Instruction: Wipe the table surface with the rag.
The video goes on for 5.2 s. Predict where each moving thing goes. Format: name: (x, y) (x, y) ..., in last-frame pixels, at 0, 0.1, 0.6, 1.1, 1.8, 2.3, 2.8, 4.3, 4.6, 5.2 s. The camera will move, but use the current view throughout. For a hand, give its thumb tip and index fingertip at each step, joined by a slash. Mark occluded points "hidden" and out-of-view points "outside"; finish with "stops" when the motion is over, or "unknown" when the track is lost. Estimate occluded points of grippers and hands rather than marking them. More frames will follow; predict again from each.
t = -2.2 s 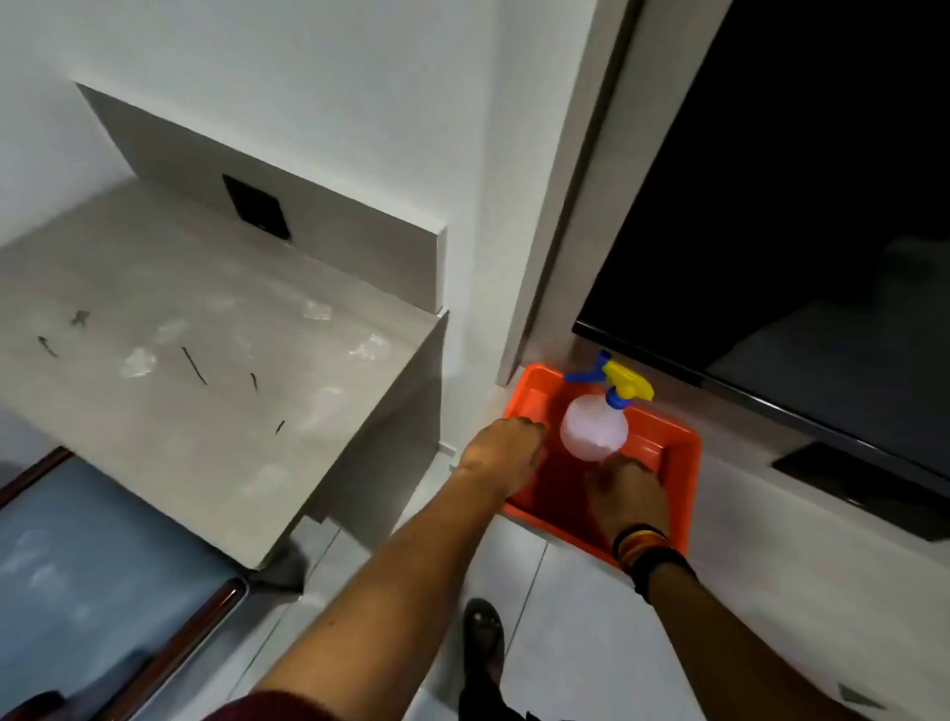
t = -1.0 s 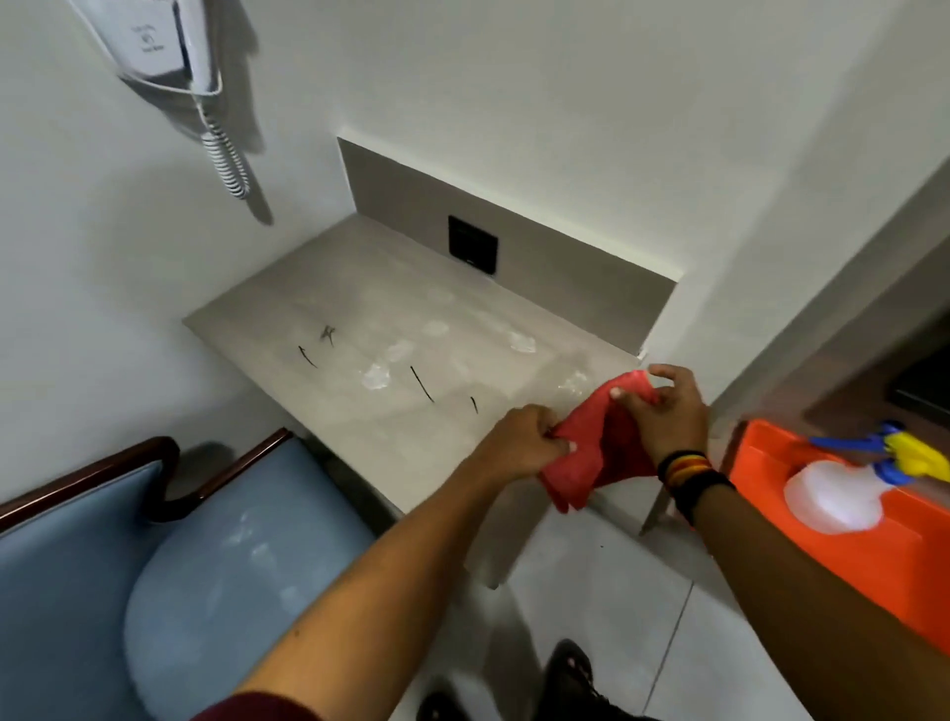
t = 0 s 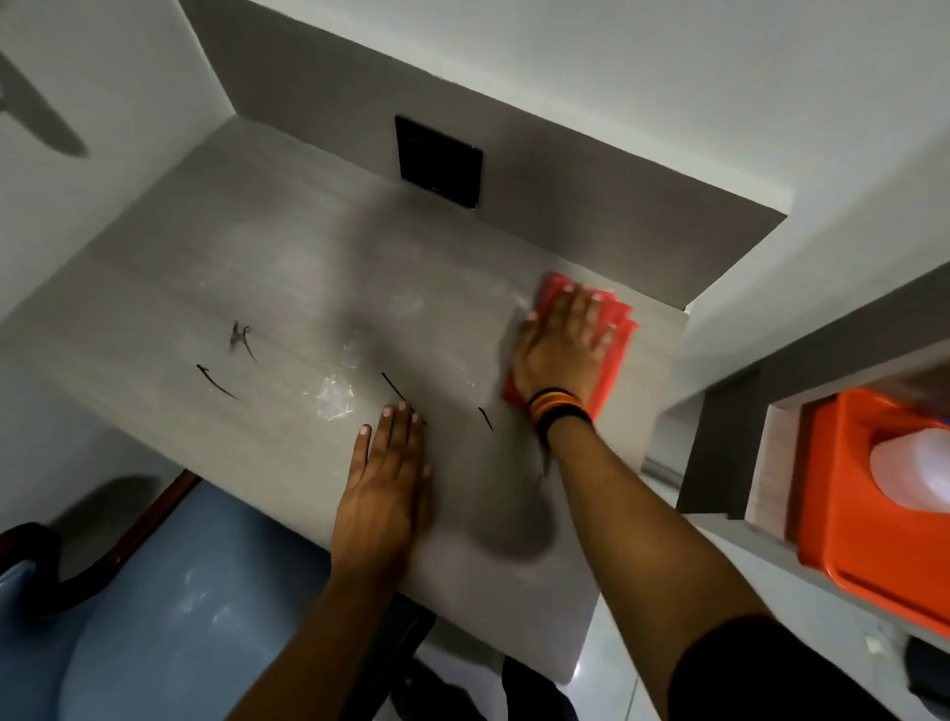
red rag: (573, 346) (509, 385) (523, 388) (509, 386) (509, 328) (520, 470) (536, 430) (577, 328) (432, 262) (438, 308)
left hand: (425, 467)/(412, 417) (425, 467)/(413, 418) (424, 468)/(412, 418) (407, 469)/(385, 424) (406, 468)/(383, 420) (403, 465)/(381, 418) (406, 471)/(386, 424) (585, 321)/(605, 281) (424, 250)/(417, 225) (430, 298)/(415, 255)
right hand: (535, 319)/(571, 292) (472, 367)/(491, 323) (487, 374)/(504, 328) (473, 372)/(493, 327) (462, 321)/(482, 277) (472, 452)/(500, 402) (496, 409)/(528, 366) (602, 341)/(638, 317) (599, 338)/(637, 315) (581, 330)/(636, 312)

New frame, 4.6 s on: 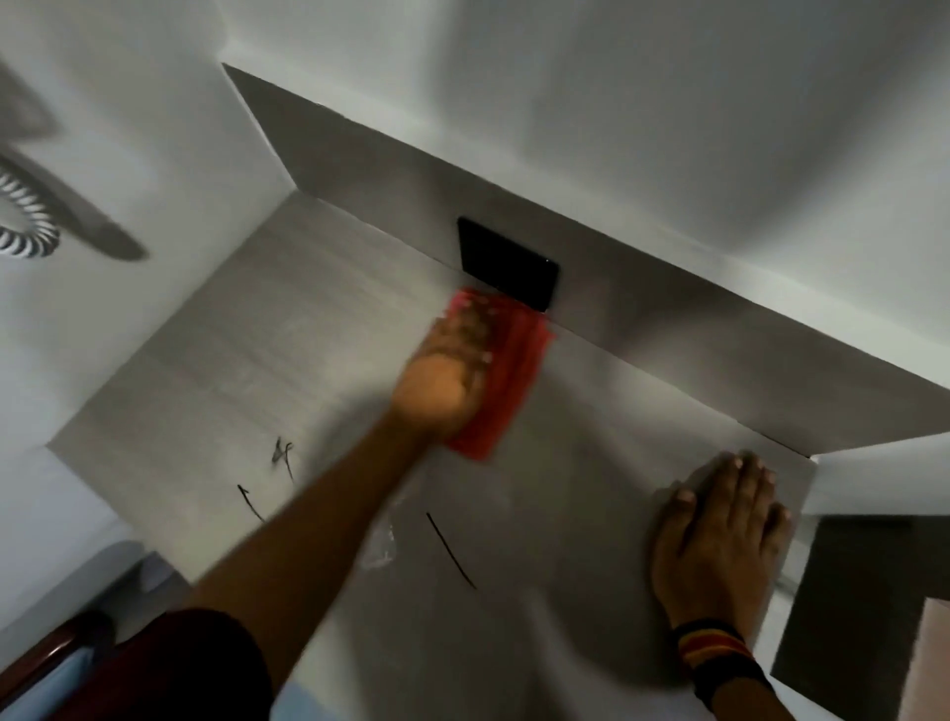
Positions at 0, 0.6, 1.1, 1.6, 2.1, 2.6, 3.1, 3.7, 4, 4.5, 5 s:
red rag: (491, 372) (493, 436) (437, 574) (420, 473) (376, 387) (441, 535) (353, 265) (338, 496) (265, 437) (214, 419) (282, 400)
left hand: (482, 366)/(476, 328) (486, 426)/(472, 373) (452, 575)/(410, 520) (431, 467)/(388, 426) (380, 371)/(337, 341) (467, 511)/(430, 456) (347, 247)/(328, 215) (356, 477)/(317, 433) (271, 420)/(225, 389) (221, 408)/(177, 380) (284, 380)/(244, 351)
right hand: (691, 496)/(743, 463) (670, 488)/(744, 463) (514, 447)/(536, 391) (513, 440)/(531, 385) (511, 438)/(531, 386) (495, 441)/(510, 387) (483, 424)/(485, 374) (472, 428)/(487, 375) stops

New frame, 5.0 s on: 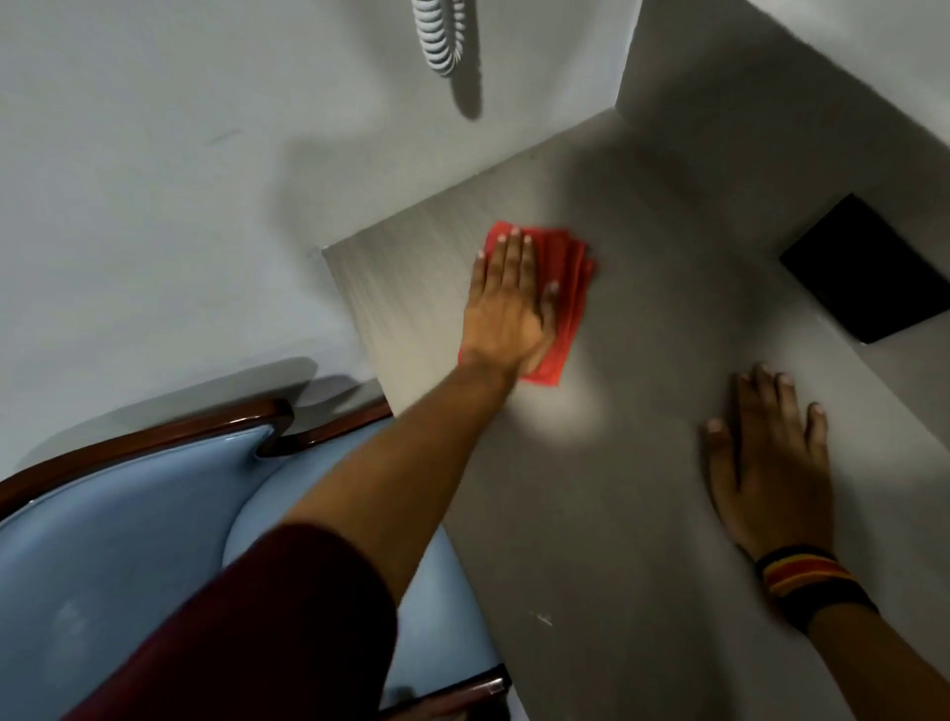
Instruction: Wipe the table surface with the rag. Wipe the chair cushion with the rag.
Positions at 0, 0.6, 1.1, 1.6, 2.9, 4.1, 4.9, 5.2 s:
red rag: (530, 303) (517, 273) (610, 665) (468, 443) (593, 621) (337, 614) (393, 552) (385, 547)
left hand: (546, 285)/(518, 243) (519, 257)/(492, 217) (628, 650)/(578, 573) (477, 438)/(433, 395) (608, 611)/(567, 533) (308, 665)/(307, 664) (49, 690)/(80, 626) outside/(70, 677)
right hand: (721, 421)/(753, 378) (722, 420)/(750, 375) (718, 425)/(750, 382) (719, 427)/(748, 382) (673, 448)/(703, 410) (334, 559)/(349, 546) (352, 595)/(376, 544) (356, 577)/(366, 528)

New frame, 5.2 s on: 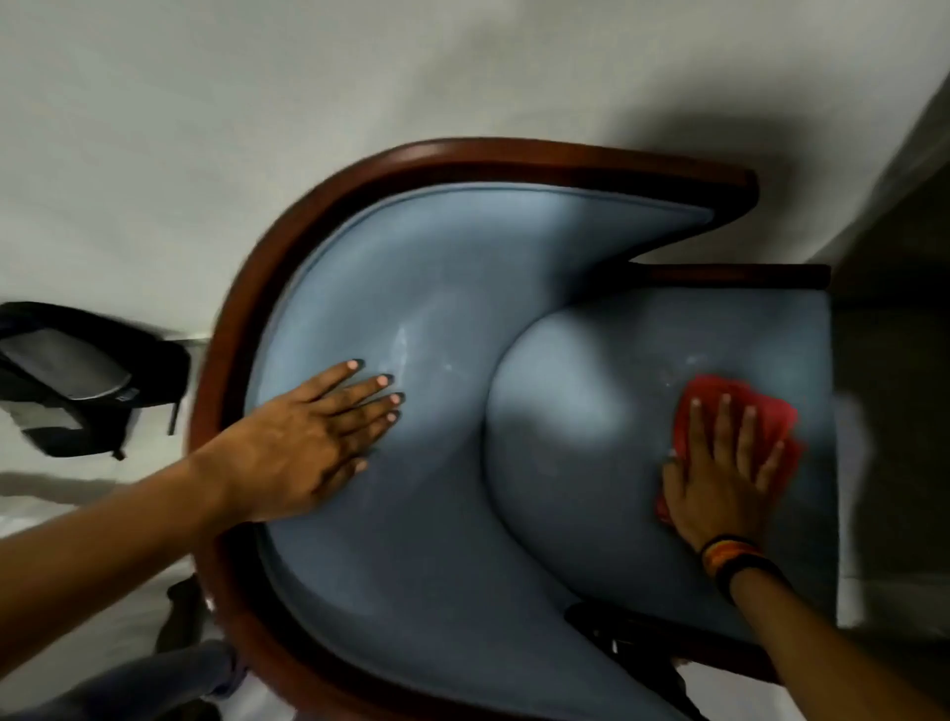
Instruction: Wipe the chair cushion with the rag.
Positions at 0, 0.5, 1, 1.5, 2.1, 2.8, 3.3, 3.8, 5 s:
red rag: (730, 446) (691, 464) (548, 430) (627, 347) (688, 497) (400, 545) (412, 538) (479, 310) (452, 273)
left hand: (367, 455)/(397, 406) (374, 450)/(404, 402) (377, 450)/(402, 401) (378, 450)/(400, 403) (377, 450)/(404, 402) (309, 456)/(356, 434) (309, 452)/(331, 441) (308, 461)/(330, 455) (304, 464)/(324, 463)
right hand: (673, 461)/(698, 411) (667, 500)/(658, 432) (518, 450)/(495, 410) (592, 348)/(600, 304) (685, 505)/(657, 466) (397, 454)/(419, 456) (422, 484)/(459, 466) (503, 296)/(541, 307) (487, 254)/(529, 275)

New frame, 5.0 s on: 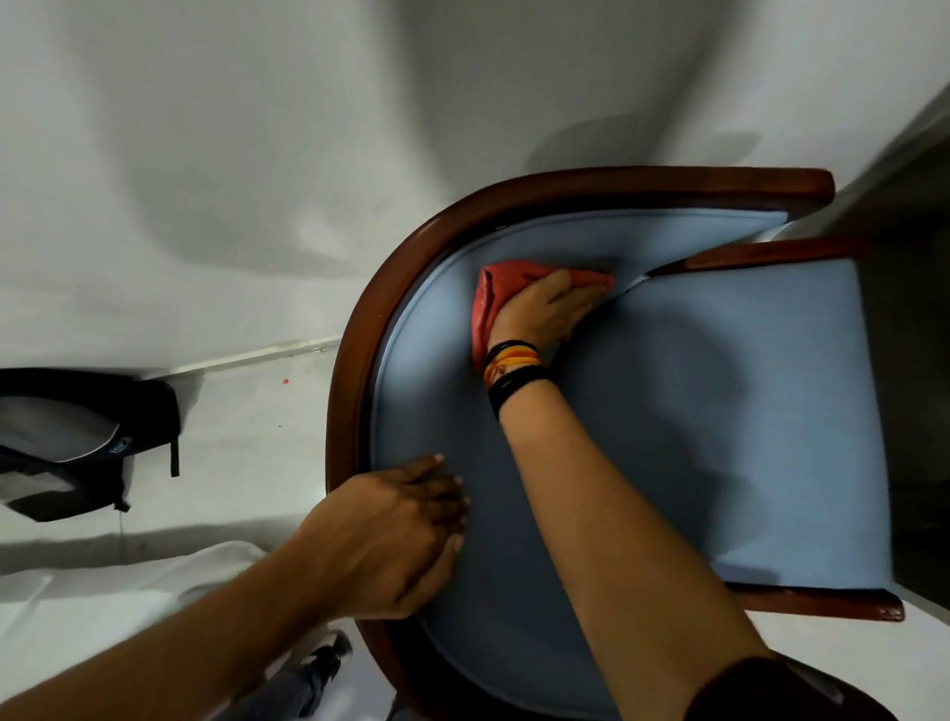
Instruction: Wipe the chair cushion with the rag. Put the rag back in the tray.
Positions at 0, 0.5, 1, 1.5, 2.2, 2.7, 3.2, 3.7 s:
red rag: (520, 302) (473, 333) (550, 639) (758, 591) (803, 542) outside outside hidden
left hand: (458, 543)/(455, 528) (443, 557)/(421, 559) (461, 522)/(474, 492) (714, 656)/(669, 570) (805, 529)/(822, 483) outside outside unknown
right hand: (561, 281)/(597, 292) (477, 293)/(541, 285) (544, 629)/(522, 555) (759, 536)/(739, 522) (932, 488)/(796, 468) outside unknown

